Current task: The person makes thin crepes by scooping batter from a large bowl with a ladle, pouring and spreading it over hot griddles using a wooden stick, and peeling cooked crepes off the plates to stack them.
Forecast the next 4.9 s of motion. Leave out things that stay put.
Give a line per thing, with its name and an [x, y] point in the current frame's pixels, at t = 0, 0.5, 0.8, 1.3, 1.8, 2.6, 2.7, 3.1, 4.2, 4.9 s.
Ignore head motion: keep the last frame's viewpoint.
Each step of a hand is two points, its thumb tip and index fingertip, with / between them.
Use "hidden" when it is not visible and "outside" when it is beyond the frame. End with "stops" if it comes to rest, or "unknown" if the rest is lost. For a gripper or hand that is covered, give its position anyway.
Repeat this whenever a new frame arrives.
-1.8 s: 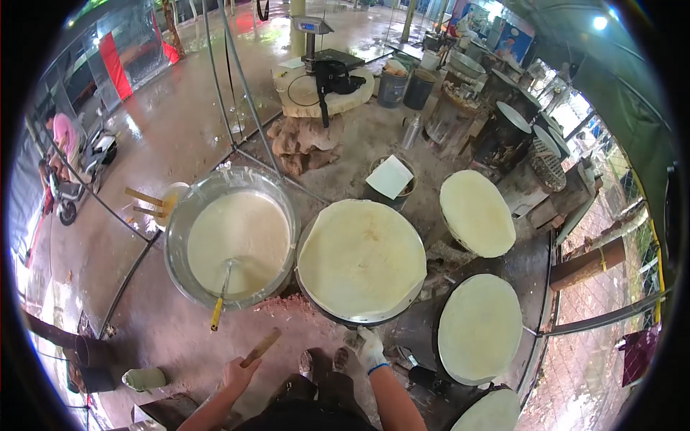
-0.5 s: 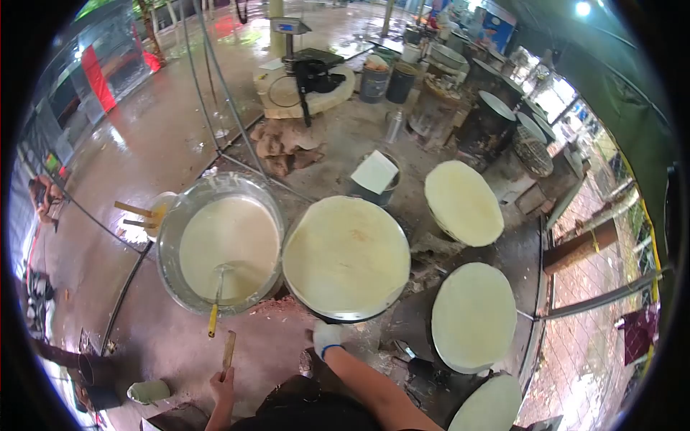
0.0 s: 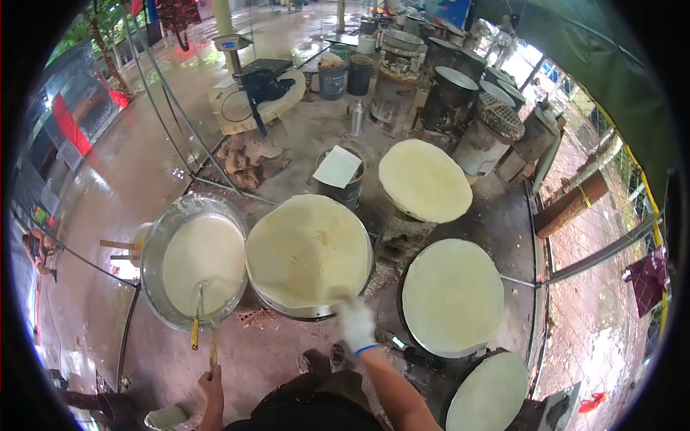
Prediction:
long wooden spreader stick: [213, 351] [215, 364] [210, 363] [200, 369] [210, 361] [206, 358] [206, 356] [209, 322] [267, 256] [262, 289]
thin round crepe with browned center: [308, 251] [306, 258] [309, 261] [310, 255] [308, 255] [315, 252] [313, 251] [422, 200] [428, 181] [428, 181]
left hand: [217, 367]/[216, 381] [221, 383]/[222, 398] [216, 379]/[217, 393] [206, 386]/[209, 402] [213, 380]/[212, 393] [208, 376]/[207, 389] [207, 374]/[206, 387] [214, 341]/[212, 357] [265, 278]/[260, 293] [250, 307]/[239, 313]
right hand: [335, 307]/[335, 298] [370, 265]/[374, 264] [340, 312]/[347, 309] [253, 311]/[260, 305] [260, 314]/[261, 308] [358, 228]/[360, 230] [350, 224]/[354, 225] [458, 161]/[462, 165] [485, 299]/[495, 299] [465, 344]/[467, 343]

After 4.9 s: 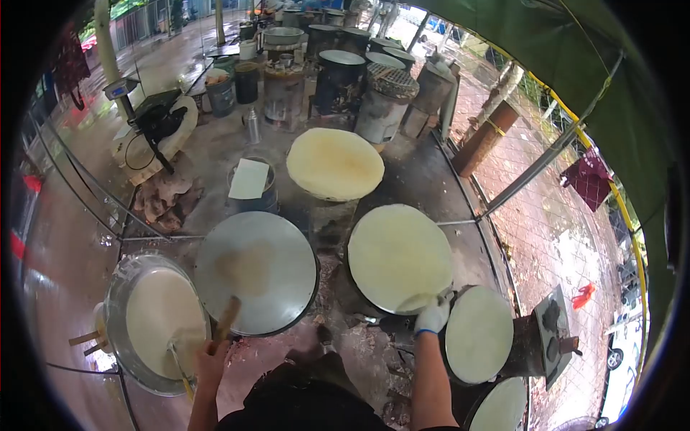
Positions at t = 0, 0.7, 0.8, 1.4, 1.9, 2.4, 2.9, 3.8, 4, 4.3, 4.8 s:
long wooden spreader stick: [225, 321] [238, 352] [244, 356] [287, 385] [296, 412] [319, 425] outside outside outside outside outside
left hand: [223, 343]/[216, 353] [237, 375]/[231, 380] [242, 381]/[236, 387] [286, 406]/[275, 405] [336, 427]/[316, 416] outside outside outside outside stops
right hand: [430, 296]/[431, 294] [430, 307]/[422, 303] [432, 308]/[425, 303] [429, 321]/[423, 320] [379, 423]/[376, 421] outside/[334, 430] outside outside outside outside outside

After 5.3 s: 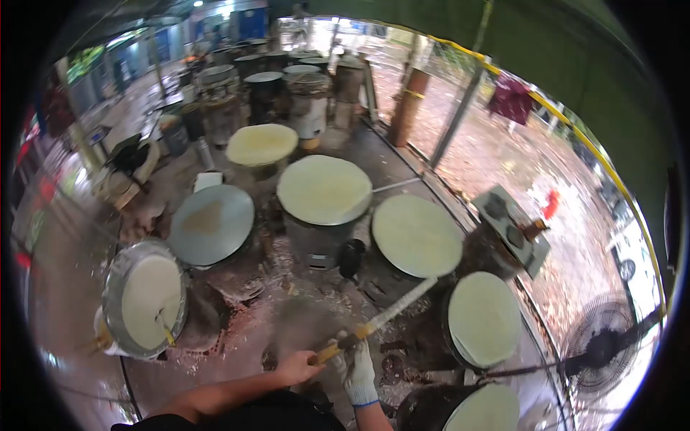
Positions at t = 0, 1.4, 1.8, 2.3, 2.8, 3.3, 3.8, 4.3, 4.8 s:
long wooden spreader stick: [364, 330] [167, 284] [151, 284] [154, 300] [129, 300] [83, 238] [177, 251] [237, 227] [229, 213]
metal ladle with yellow handle: hidden [130, 321] [108, 322] [133, 322] [95, 296] [52, 249] [131, 242] [173, 175] [202, 200]
left hand: [325, 367]/[314, 361] [141, 345]/[138, 345] [127, 342]/[130, 346] [151, 342]/[154, 347] [112, 310]/[111, 318] [63, 268]/[63, 274] [142, 255]/[134, 263] [183, 205]/[180, 210] [202, 226]/[202, 225]
right hand: [362, 345]/[358, 336] [173, 287]/[176, 290] [158, 289]/[157, 285] [154, 296]/[159, 296] [130, 299]/[133, 303] [83, 240]/[86, 244] [187, 259]/[187, 250] [241, 238]/[243, 230] [226, 227]/[235, 223]

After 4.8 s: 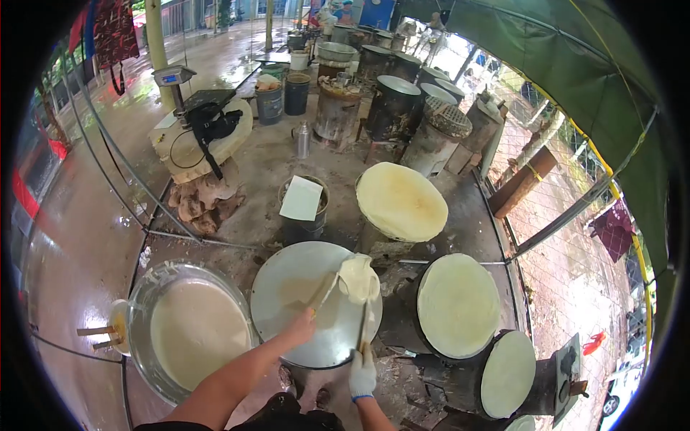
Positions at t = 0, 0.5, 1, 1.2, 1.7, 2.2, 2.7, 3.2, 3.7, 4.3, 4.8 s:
long wooden spreader stick: [362, 329] [336, 310] [345, 313] [325, 302] [350, 301] [315, 307] [315, 322] [333, 324] [358, 317] [266, 362] [299, 372]
metal ladle with yellow handle: [327, 293] [290, 277] [265, 279] [252, 283] [234, 304] [228, 305] [236, 333] [279, 379] [284, 381] [198, 374] [153, 395]
left hand: [313, 323]/[309, 314] [275, 306]/[270, 300] [253, 302]/[251, 289] [234, 308]/[239, 292] [212, 337]/[215, 324] [237, 346]/[232, 347] [251, 372]/[243, 369] [281, 420]/[273, 416] [283, 421]/[275, 416] [207, 421]/[199, 412] outside
right hand: [356, 352]/[366, 343] [337, 334]/[344, 327] [336, 331]/[344, 324] [330, 323]/[334, 317] [342, 320]/[346, 313] [327, 315]/[325, 309] [343, 324]/[336, 323] [352, 320]/[345, 319] [365, 328]/[360, 321] [271, 381]/[273, 372] [286, 385]/[290, 381]

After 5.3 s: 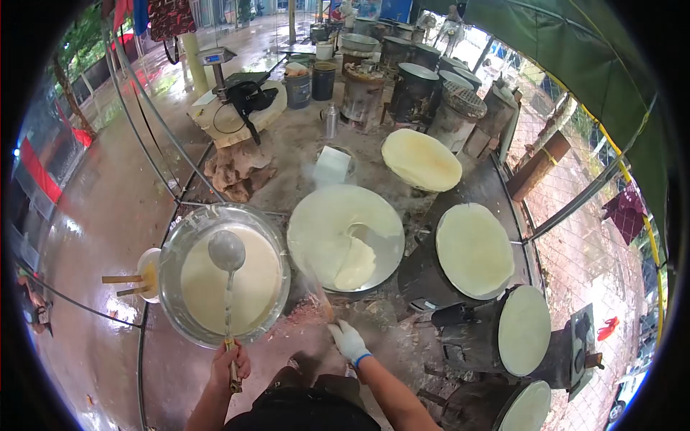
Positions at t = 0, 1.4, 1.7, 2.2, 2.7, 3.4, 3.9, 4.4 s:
long wooden spreader stick: [326, 307] [398, 273] [402, 261] [387, 264] [374, 285] [405, 283] [513, 273] [531, 219]
metal ladle with yellow handle: [229, 302] [292, 295] [311, 294] [332, 308] [320, 279] [299, 281] [296, 274] [326, 255]
thin round pale crepe: [474, 249] [474, 249] [474, 249] [474, 249] [474, 249] [474, 249] [470, 251] [483, 234]
left hand: [234, 348]/[238, 343] [290, 335]/[293, 332] [309, 331]/[311, 329] [339, 337]/[336, 338] [326, 306]/[321, 307] [297, 306]/[292, 305] [291, 296]/[289, 300] [318, 276]/[317, 281]
right hand: [335, 322]/[341, 318] [391, 288]/[396, 280] [398, 275]/[401, 270] [390, 264]/[387, 257] [378, 301]/[375, 300] [400, 292]/[402, 288] [507, 273]/[505, 279] [521, 231]/[519, 236]

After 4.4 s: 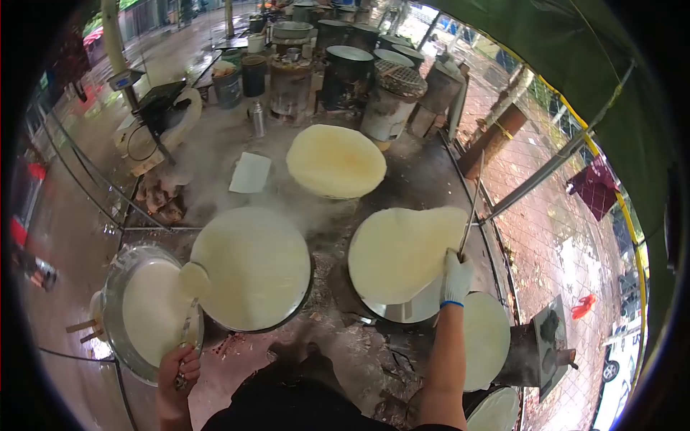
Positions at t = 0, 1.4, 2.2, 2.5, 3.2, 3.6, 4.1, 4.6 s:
long wooden spreader stick: [466, 235] [292, 172] [417, 414] outside outside hidden hidden hidden
metal ladle with yellow handle: [189, 321] [193, 244] [345, 386] outside outside outside hidden hidden
thin round pale crepe: [404, 252] [333, 157] [341, 161] [341, 161] [341, 161] hidden hidden hidden
left hand: [185, 344]/[183, 350] [201, 276]/[199, 274] [307, 416]/[312, 409] outside outside outside unknown
right hand: [450, 252]/[449, 257] [317, 183]/[320, 175] [390, 428]/[393, 423] outside outside unknown

